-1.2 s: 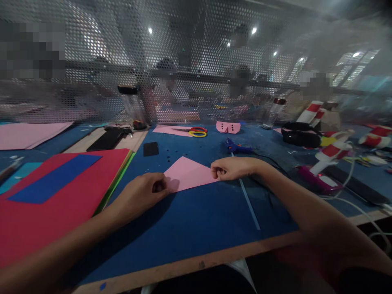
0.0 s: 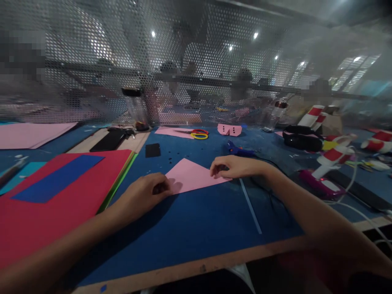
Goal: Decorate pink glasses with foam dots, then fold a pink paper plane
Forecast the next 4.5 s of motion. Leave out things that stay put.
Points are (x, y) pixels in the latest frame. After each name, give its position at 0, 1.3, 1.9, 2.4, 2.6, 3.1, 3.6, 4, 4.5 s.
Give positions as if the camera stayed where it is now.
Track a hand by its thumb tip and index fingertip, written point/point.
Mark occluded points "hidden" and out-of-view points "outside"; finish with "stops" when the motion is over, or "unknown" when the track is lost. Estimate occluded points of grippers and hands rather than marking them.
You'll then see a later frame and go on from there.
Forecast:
left hand: (173, 190)/(168, 192) (169, 192)/(179, 195) (161, 194)/(171, 200) (150, 199)/(168, 197) (145, 200)/(162, 200) (139, 199)/(155, 201) (132, 201)/(148, 202) (121, 203)/(134, 206) (164, 198)/(170, 199)
right hand: (223, 175)/(211, 178) (205, 185)/(198, 186) (205, 185)/(199, 185) (205, 185)/(199, 186) (205, 185)/(199, 186) (205, 185)/(198, 186) (205, 185)/(199, 186) (205, 185)/(199, 186) (201, 186)/(199, 185)

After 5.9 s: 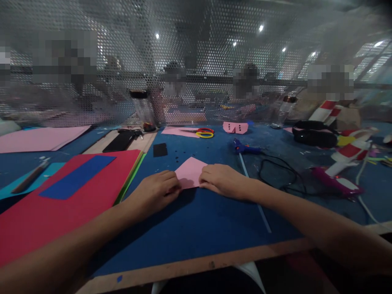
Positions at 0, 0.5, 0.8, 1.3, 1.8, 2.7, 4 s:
left hand: (180, 187)/(179, 191) (177, 188)/(177, 192) (174, 188)/(175, 192) (171, 189)/(173, 191) (170, 188)/(172, 189) (169, 185)/(171, 186) (168, 186)/(190, 185)
right hand: (202, 186)/(202, 185) (208, 185)/(207, 186) (207, 184)/(206, 185) (210, 184)/(208, 185) (212, 182)/(211, 185) (215, 180)/(217, 180) (214, 180)/(218, 179)

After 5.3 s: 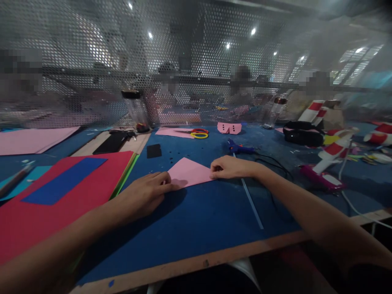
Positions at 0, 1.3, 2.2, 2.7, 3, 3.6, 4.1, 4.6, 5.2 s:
pink triangular folded paper: (188, 173) (190, 173) (190, 173) (190, 173) (190, 173) (190, 173) (182, 172) (180, 172) (185, 173)
right hand: (212, 177)/(214, 178) (220, 178)/(222, 177) (224, 178)/(226, 176) (226, 178)/(230, 176) (227, 177)/(230, 175) (228, 171)/(224, 171) (189, 183)/(189, 181) (185, 185)/(188, 183) (200, 183)/(197, 183)

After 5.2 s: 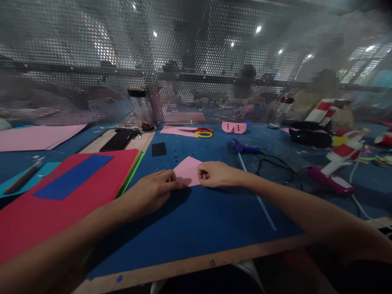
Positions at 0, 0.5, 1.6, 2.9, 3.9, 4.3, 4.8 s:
left hand: (167, 187)/(185, 187) (167, 187)/(187, 186) (166, 187)/(187, 186) (183, 183)/(180, 185) (175, 183)/(172, 185) (170, 184)/(166, 186) (163, 185)/(161, 187)
right hand: (205, 182)/(202, 182) (215, 179)/(209, 180) (219, 179)/(210, 179) (202, 181)/(202, 180) stops

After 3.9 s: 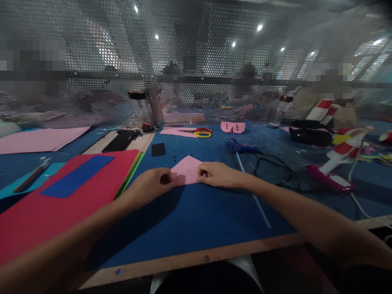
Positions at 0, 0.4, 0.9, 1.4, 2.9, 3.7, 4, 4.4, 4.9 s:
left hand: (173, 182)/(170, 185) (168, 183)/(164, 185) (161, 184)/(159, 186) (156, 186)/(153, 187) (164, 182)/(165, 183) (176, 184)/(179, 185) stops
right hand: (199, 180)/(201, 180) (200, 180)/(201, 180) (200, 180)/(201, 180) (200, 180)/(201, 180) (201, 179)/(201, 180) (209, 178)/(201, 179) (206, 180)/(201, 178) (201, 181)/(202, 180) (198, 180)/(201, 179)

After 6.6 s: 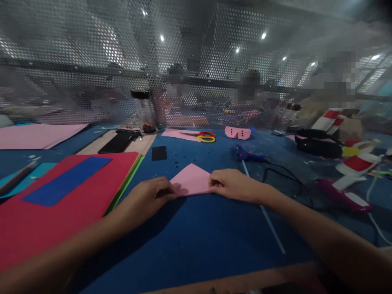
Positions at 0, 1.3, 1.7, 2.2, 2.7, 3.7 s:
left hand: (178, 194)/(177, 196) (174, 192)/(170, 194) stops
right hand: (210, 189)/(212, 190) (215, 189)/(218, 189) (218, 190)/(219, 190) (222, 190)/(222, 191) (221, 190)/(223, 190) (220, 190)/(225, 189)

